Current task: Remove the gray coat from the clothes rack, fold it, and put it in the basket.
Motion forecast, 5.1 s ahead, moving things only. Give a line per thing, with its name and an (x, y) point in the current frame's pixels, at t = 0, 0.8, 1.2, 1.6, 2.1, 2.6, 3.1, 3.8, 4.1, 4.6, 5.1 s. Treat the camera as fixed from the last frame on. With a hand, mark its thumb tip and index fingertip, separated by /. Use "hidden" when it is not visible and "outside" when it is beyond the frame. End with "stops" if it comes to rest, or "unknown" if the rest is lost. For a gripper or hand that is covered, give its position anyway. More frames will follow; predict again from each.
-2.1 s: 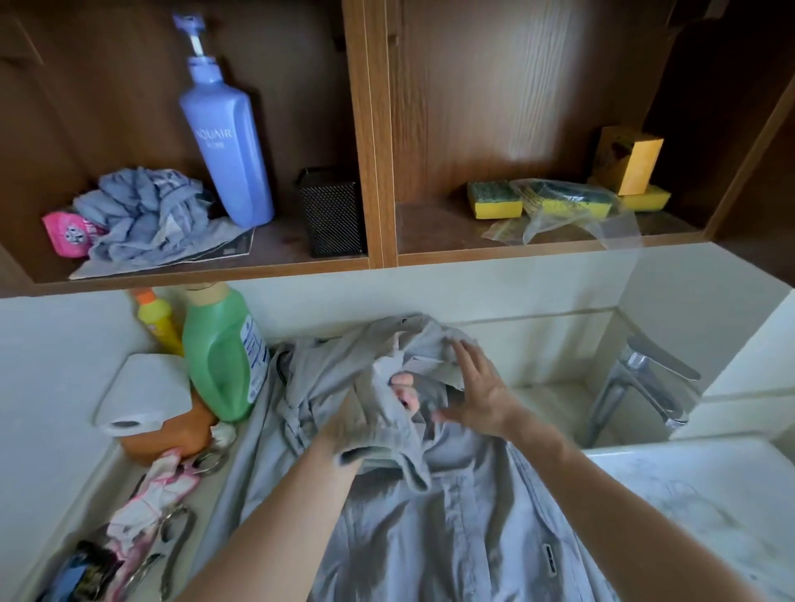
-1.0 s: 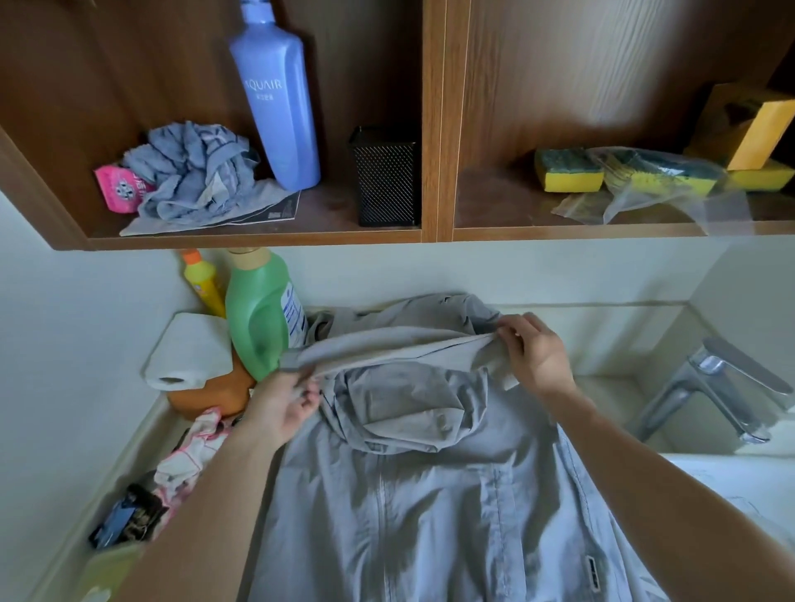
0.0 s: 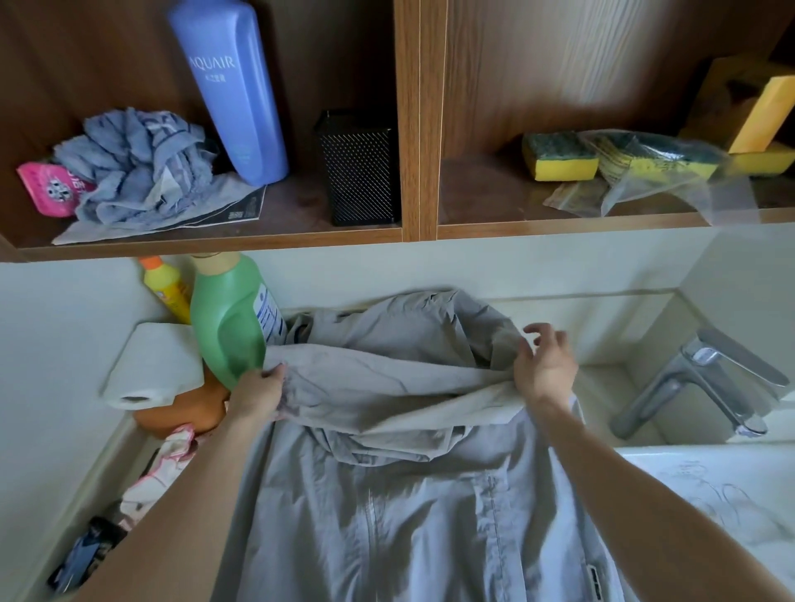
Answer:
gray coat: (416, 465) (407, 450) (415, 453) (413, 446) (416, 445) (408, 472) (395, 487) (421, 492) (422, 515) (417, 495) (416, 486)
left hand: (282, 368)/(287, 384) (265, 358)/(278, 349) (372, 398)/(352, 366) (373, 401)/(354, 378) (284, 453)/(280, 408) (230, 468)/(232, 478) (176, 405)/(178, 398) (181, 308)/(180, 309) (321, 271)/(342, 275) (267, 477)/(234, 405) (136, 448)/(158, 425)
right hand: (524, 342)/(524, 335) (449, 325)/(443, 313) (446, 381)/(456, 362) (478, 363)/(490, 340) (385, 412)/(386, 389) (377, 455)/(388, 413) (393, 416)/(379, 388) (306, 473)/(304, 403) (313, 328)/(336, 305) (365, 458)/(363, 413) (434, 452)/(406, 413)

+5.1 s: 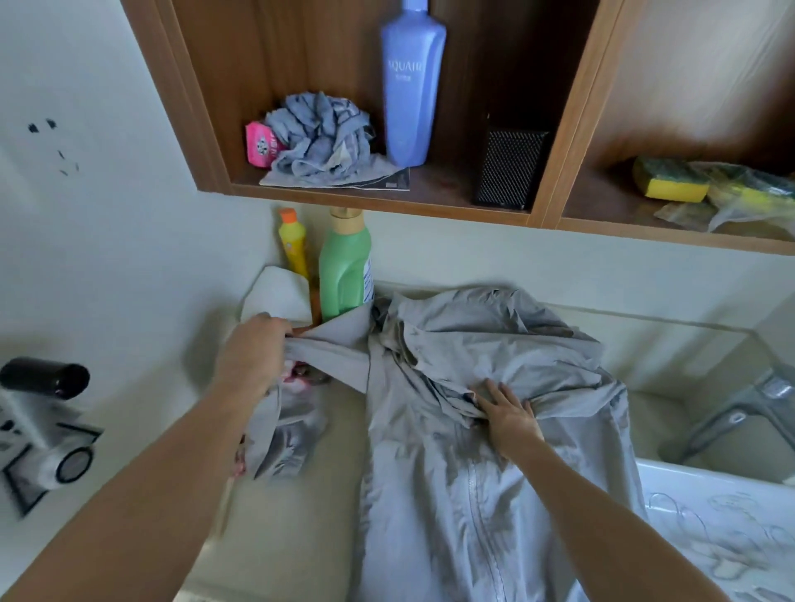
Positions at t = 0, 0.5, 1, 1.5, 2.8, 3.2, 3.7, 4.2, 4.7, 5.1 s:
gray coat: (484, 441) (486, 452) (505, 455) (509, 455) (523, 442) (511, 446) (519, 444) (504, 444) (479, 429) (479, 433)
left hand: (275, 353)/(289, 341) (274, 313)/(301, 298) (224, 332)/(241, 323) (213, 263)/(237, 251) (500, 270)/(500, 260) (454, 367)/(458, 355) (439, 367)/(451, 341) (459, 391)/(427, 344) (439, 416)/(430, 375) (427, 401)/(423, 367)
right hand: (496, 423)/(475, 385) (376, 447)/(363, 397) (437, 469)/(423, 457) (414, 457)/(416, 463) (526, 327)/(523, 310) (587, 339)/(590, 310) (617, 352)/(613, 317) (560, 367)/(556, 348) (550, 373)/(563, 355) (547, 376)/(563, 360)

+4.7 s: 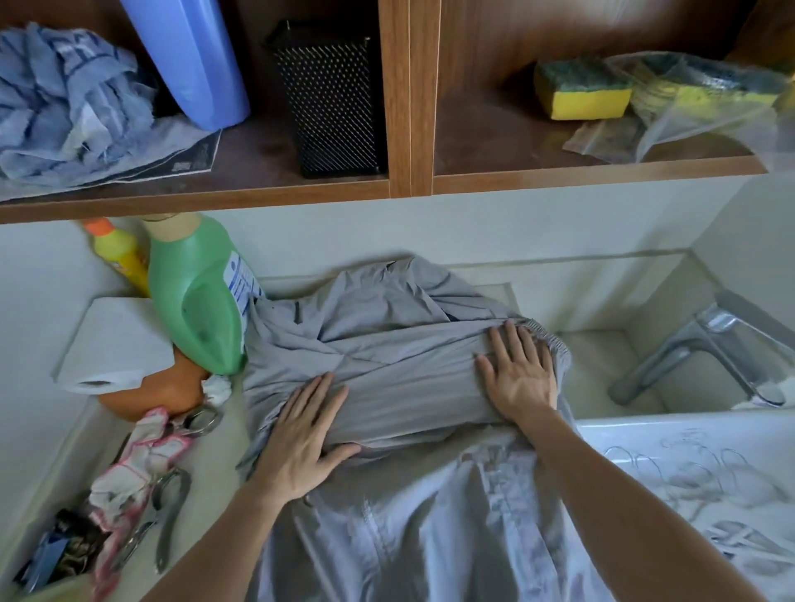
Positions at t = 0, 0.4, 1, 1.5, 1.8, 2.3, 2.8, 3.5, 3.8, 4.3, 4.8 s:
gray coat: (410, 441) (412, 443) (409, 420) (412, 447) (417, 473) (415, 515) (410, 500) (404, 430) (406, 433) (411, 484) (415, 522)
left hand: (359, 441)/(344, 389) (343, 425)/(336, 379) (365, 361)/(361, 337) (350, 373)/(336, 349) (350, 482)/(335, 433) (321, 574)/(300, 520) (328, 520)/(315, 481) (308, 301)/(283, 288) (280, 334)/(283, 323) (245, 378)/(266, 376) (270, 449)/(261, 473)
right hand: (482, 354)/(495, 326) (480, 356)/(497, 330) (416, 313)/(412, 301) (427, 363)/(425, 336) (486, 410)/(496, 377) (513, 510)/(517, 459) (452, 449)/(444, 415) (444, 302)/(468, 280) (464, 316)/(459, 307) (513, 308)/(519, 323) (541, 455)/(535, 425)

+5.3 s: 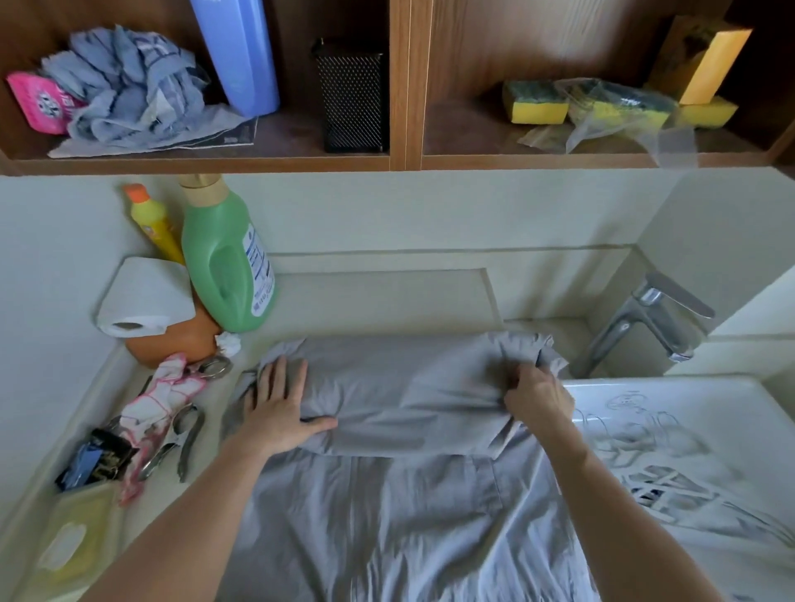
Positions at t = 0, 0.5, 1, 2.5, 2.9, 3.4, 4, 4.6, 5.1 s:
gray coat: (404, 457) (394, 446) (393, 439) (392, 437) (395, 396) (418, 405) (390, 413) (391, 416) (382, 453)
left hand: (338, 414)/(300, 361) (335, 375)/(317, 346) (294, 368)/(271, 356) (274, 422)/(230, 411) (269, 385)/(242, 365) (312, 402)/(303, 338) (319, 410)/(291, 384) (323, 418)/(289, 384) (338, 522)/(294, 503)
right hand: (521, 390)/(517, 369) (435, 364)/(446, 341) (478, 346)/(494, 330) (496, 388)/(510, 367) (532, 341)/(543, 333) (388, 419)/(382, 372) (461, 385)/(476, 365) (495, 392)/(488, 364) (429, 436)/(438, 379)

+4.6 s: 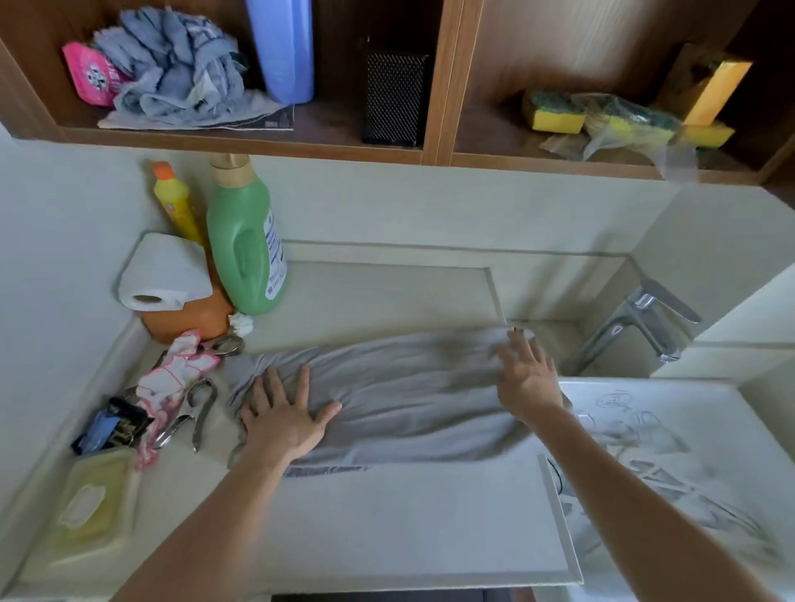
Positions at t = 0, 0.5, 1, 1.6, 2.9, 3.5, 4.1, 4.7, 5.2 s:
gray coat: (400, 400) (391, 432) (400, 443) (404, 420) (518, 457) outside outside outside outside
left hand: (336, 398)/(302, 364) (350, 494)/(306, 476) (384, 417)/(362, 389) (409, 370)/(415, 323) (494, 425)/(500, 382) outside outside outside outside
right hand: (499, 382)/(493, 355) (435, 419)/(445, 367) (427, 450)/(454, 396) (423, 437)/(458, 335) (559, 380)/(567, 345) outside outside outside outside

